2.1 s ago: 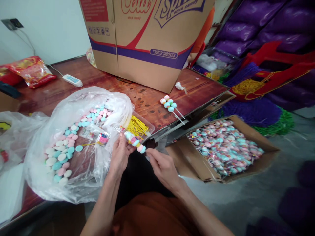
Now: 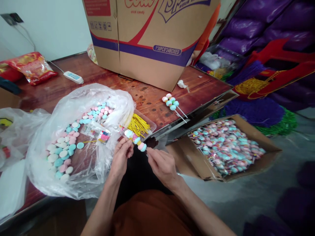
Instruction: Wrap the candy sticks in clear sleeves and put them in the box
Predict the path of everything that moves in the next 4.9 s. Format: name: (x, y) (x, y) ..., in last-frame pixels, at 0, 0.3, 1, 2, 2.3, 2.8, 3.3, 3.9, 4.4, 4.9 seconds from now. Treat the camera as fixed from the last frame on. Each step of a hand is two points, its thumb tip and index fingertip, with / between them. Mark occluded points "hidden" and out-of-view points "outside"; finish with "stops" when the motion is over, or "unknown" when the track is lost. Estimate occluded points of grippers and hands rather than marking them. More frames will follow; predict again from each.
pastel marshmallow candy stick: (137, 141) (135, 143) (133, 145) (132, 143) (133, 145) (130, 146) (132, 144) (130, 146) (132, 143) (131, 144)
left hand: (133, 140)/(130, 148) (121, 131)/(129, 135) (124, 132)/(132, 133) (123, 132)/(130, 134) (120, 131)/(127, 133) (122, 132)/(129, 133) (128, 134)/(133, 137) (125, 133)/(133, 136) (130, 135)/(136, 138) (125, 134)/(134, 136)
right hand: (150, 152)/(145, 152) (149, 154)/(143, 154) (143, 158)/(136, 156) (143, 152)/(140, 155) (144, 152)/(143, 157) (140, 155)/(136, 160) (141, 154)/(137, 155) (136, 158)/(131, 144) (140, 152)/(136, 145) (143, 154)/(134, 144)

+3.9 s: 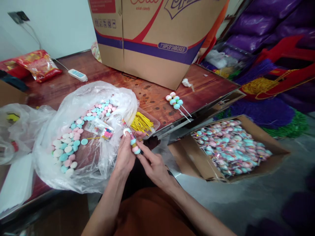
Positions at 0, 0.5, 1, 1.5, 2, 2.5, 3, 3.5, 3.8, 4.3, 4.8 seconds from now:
pastel marshmallow candy stick: (133, 143) (135, 140) (135, 141) (136, 139) (134, 140) (132, 140) (130, 138) (128, 141) (128, 141) (130, 135) (129, 136)
clear printed candy sleeve: (128, 133) (129, 133) (129, 134) (130, 133) (128, 134) (127, 134) (125, 134) (125, 139) (125, 138) (127, 133) (127, 134)
left hand: (128, 130)/(137, 133) (134, 132)/(140, 135) (128, 131)/(137, 134) (133, 132)/(138, 135) (130, 131)/(135, 137) (128, 132)/(137, 136) (127, 131)/(134, 134) (121, 129)/(131, 135) (122, 129)/(132, 136) (127, 138)/(128, 141) (129, 138)/(127, 145)
right hand: (139, 155)/(135, 141) (143, 149)/(139, 143) (146, 151)/(137, 141) (147, 152)/(134, 143) (146, 152)/(143, 149) (145, 151)/(140, 152) (140, 149)/(135, 149) (144, 153)/(139, 156) (143, 152)/(138, 155) (143, 149)/(138, 147) (144, 149)/(139, 149)

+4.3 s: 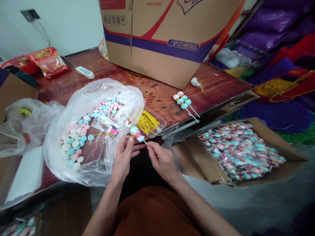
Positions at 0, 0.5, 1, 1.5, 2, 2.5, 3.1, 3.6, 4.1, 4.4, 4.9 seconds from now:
pastel marshmallow candy stick: (136, 133) (136, 134) (134, 134) (132, 136) (132, 135) (128, 131) (132, 126) (130, 126) (131, 125) (130, 127) (122, 131)
clear printed candy sleeve: (134, 130) (134, 131) (133, 132) (131, 133) (130, 131) (126, 128) (132, 124) (130, 125) (131, 125) (130, 127) (122, 131)
left hand: (134, 135)/(135, 139) (136, 136)/(133, 142) (137, 139)/(134, 147) (133, 128)/(137, 132) (136, 130)/(138, 134) (132, 130)/(137, 132) (135, 138)/(137, 143) (134, 137)/(135, 139) (135, 141)/(137, 143) (130, 142)/(132, 142) (130, 135)/(135, 136)
right hand: (150, 147)/(145, 145) (151, 148)/(146, 147) (148, 148)/(144, 146) (143, 152)/(136, 148) (142, 152)/(134, 141) (141, 153)/(140, 159) (142, 151)/(142, 157) (142, 151)/(141, 157) (142, 148)/(141, 155) (141, 148)/(140, 154) (136, 151)/(137, 158)

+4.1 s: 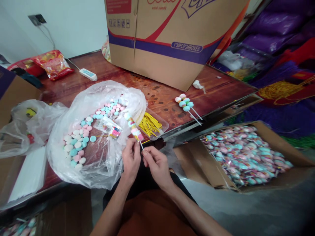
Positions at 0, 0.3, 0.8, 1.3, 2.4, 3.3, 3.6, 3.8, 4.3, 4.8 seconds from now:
pastel marshmallow candy stick: (133, 127) (132, 129) (124, 132) (120, 128) (128, 124) (132, 122) (131, 123) (133, 123) (137, 125) (147, 125)
clear printed candy sleeve: (133, 127) (132, 129) (124, 132) (120, 128) (128, 124) (132, 122) (131, 123) (133, 123) (137, 125) (147, 125)
gold twist tie: hidden hidden hidden hidden hidden (129, 134) (127, 135) (129, 134) (137, 140) (145, 139)
left hand: (137, 143)/(139, 145) (133, 144)/(134, 144) (132, 137)/(138, 138) (128, 139)/(131, 135) (129, 136)/(128, 140) (133, 135)/(129, 137) (130, 134)/(130, 138) (131, 134)/(130, 141) (138, 138)/(136, 142) (147, 138)/(144, 138)
right hand: (144, 151)/(143, 157) (143, 150)/(143, 157) (138, 153)/(139, 160) (132, 143)/(132, 153) (150, 121)/(148, 123) (139, 133)/(134, 136) (136, 136)/(133, 139) (136, 137)/(136, 141) (139, 140)/(141, 144) (146, 137)/(149, 144)

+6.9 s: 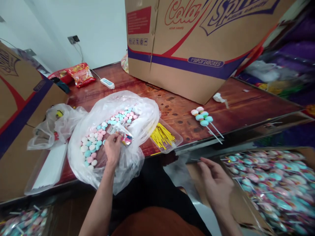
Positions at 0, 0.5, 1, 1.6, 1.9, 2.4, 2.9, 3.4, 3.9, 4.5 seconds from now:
clear printed candy sleeve: (121, 135) (140, 144) (164, 149) (164, 147) (163, 143) (167, 141) (159, 134) (157, 134) (159, 135) (161, 131)
pastel marshmallow candy stick: (200, 118) (200, 118) (200, 118) (200, 118) (200, 118) (200, 118) (202, 118) (186, 143) (186, 147) (187, 144)
left hand: (121, 136)/(121, 137) (147, 144)/(143, 142) (155, 141)/(156, 141) (164, 143)/(160, 143) (163, 142)/(157, 142) (165, 134)/(159, 134) (152, 127)/(148, 132) (148, 127)/(146, 132) (149, 127)/(148, 131) (146, 125)/(159, 126)
right hand: (201, 162)/(201, 159) (150, 145)/(147, 147) (170, 146)/(169, 152) (178, 145)/(179, 159) (178, 147)/(177, 156) (190, 136)/(186, 150) (212, 128)/(209, 130) (214, 159)/(207, 158) (214, 161)/(206, 161) (210, 159)/(205, 160)

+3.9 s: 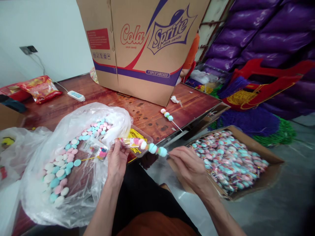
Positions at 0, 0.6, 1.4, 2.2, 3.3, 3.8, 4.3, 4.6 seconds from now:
clear printed candy sleeve: (130, 142) (132, 138) (130, 139) (132, 147) (124, 143) (119, 150) (122, 147) (125, 149)
pastel marshmallow candy stick: (153, 148) (154, 144) (149, 147) (144, 149) (135, 150) (147, 150) (143, 158) (153, 145)
left hand: (119, 137)/(120, 140) (118, 134)/(129, 133) (116, 137)/(129, 135) (119, 146)/(126, 146) (111, 141)/(120, 140) (111, 142)/(113, 143) (110, 142)/(115, 143) (113, 142)/(115, 143)
right hand: (172, 155)/(167, 156) (170, 153)/(167, 156) (164, 155)/(162, 158) (154, 158)/(150, 162) (148, 157)/(146, 164) (159, 162)/(157, 166) (157, 168)/(155, 173) (156, 161)/(155, 165)

